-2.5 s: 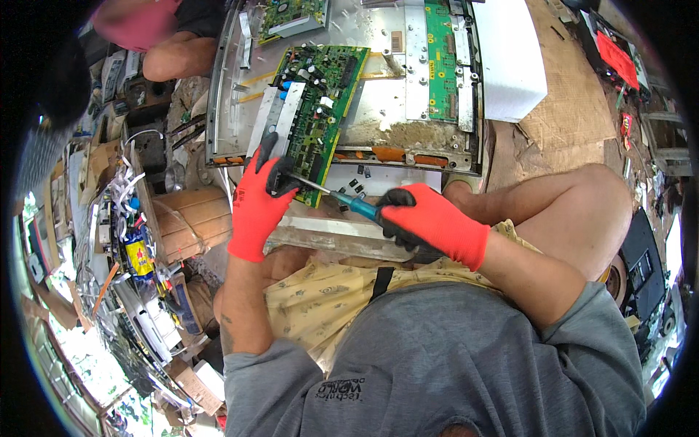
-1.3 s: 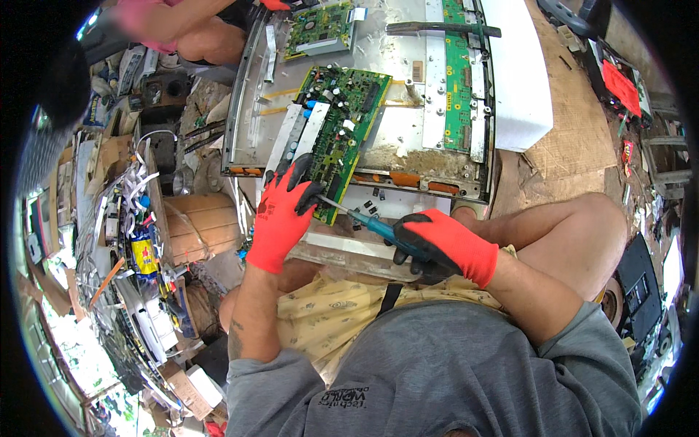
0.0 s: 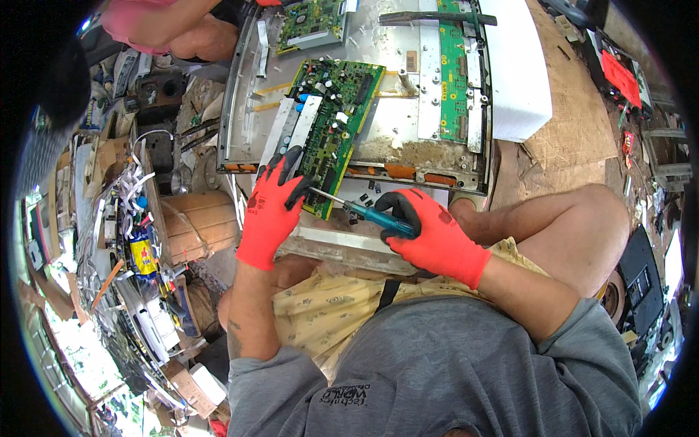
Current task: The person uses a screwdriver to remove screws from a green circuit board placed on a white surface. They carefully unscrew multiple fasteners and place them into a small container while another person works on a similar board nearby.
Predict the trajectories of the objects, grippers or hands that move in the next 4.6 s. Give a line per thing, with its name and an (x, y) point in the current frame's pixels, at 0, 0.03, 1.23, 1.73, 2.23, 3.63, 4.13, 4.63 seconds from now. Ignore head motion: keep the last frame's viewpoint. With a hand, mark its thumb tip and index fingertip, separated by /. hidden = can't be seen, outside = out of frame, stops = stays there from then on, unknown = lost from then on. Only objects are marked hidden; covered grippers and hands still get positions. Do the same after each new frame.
teal-handled screwdriver: (356, 209) (355, 209) (364, 218) (376, 217) (379, 202) (392, 202) (392, 197) (387, 196)
left hand: (301, 198)/(306, 177) (299, 198)/(305, 176) (296, 187)/(294, 180) (293, 187)/(293, 177) (287, 190)/(291, 175) (304, 182)/(301, 160) (304, 188)/(305, 176) (298, 188)/(302, 171)
right hand: (387, 230)/(385, 214) (387, 229)/(384, 218) (396, 239)/(404, 224) (407, 244)/(413, 230) (410, 233)/(414, 221) (416, 228)/(421, 212) stops

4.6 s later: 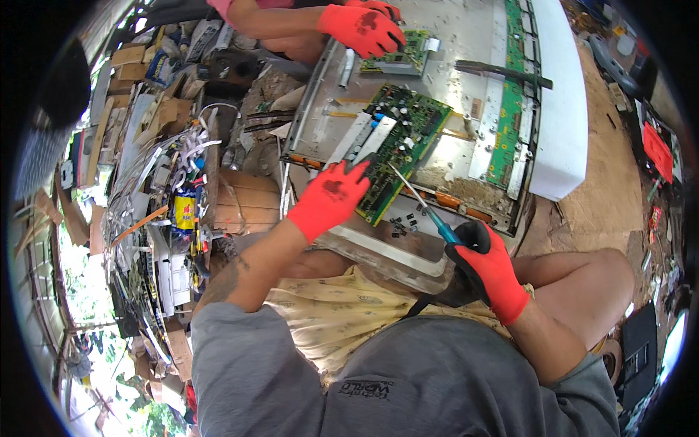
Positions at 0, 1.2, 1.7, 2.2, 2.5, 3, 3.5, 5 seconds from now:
teal-handled screwdriver: (435, 219) (409, 236) (413, 240) (418, 236) (417, 238) (404, 235) (400, 237) (400, 231)
left hand: (359, 193)/(366, 179) (350, 205)/(358, 175) (359, 206)/(361, 187) (213, 189)/(209, 184) (194, 192)/(191, 186) (350, 216)/(335, 167) (352, 210)/(347, 168) (354, 209)/(348, 171)
right hand: (455, 248)/(459, 239) (431, 261)/(432, 260) (438, 262)/(439, 257) (445, 263)/(448, 255) (439, 264)/(441, 256) (427, 260)/(428, 254) (420, 258)/(421, 255) (419, 247)/(416, 251)

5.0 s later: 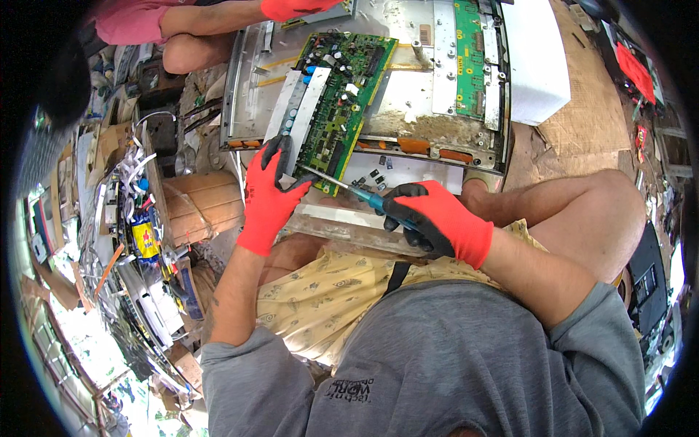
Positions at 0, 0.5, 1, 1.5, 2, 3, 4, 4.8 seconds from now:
left hand: (304, 183)/(286, 143) (305, 182)/(309, 155) (307, 186)/(311, 167) (311, 182)/(309, 166) (308, 183)/(310, 162) (306, 184)/(310, 159) (300, 181)/(302, 143) (295, 179)/(299, 162)
right hand: (389, 210)/(386, 213) (388, 214)/(386, 188) (398, 223)/(394, 192) (397, 216)/(394, 189) (403, 209)/(394, 198) (399, 214)/(395, 189) (397, 212)/(391, 210) (406, 222)/(404, 206)

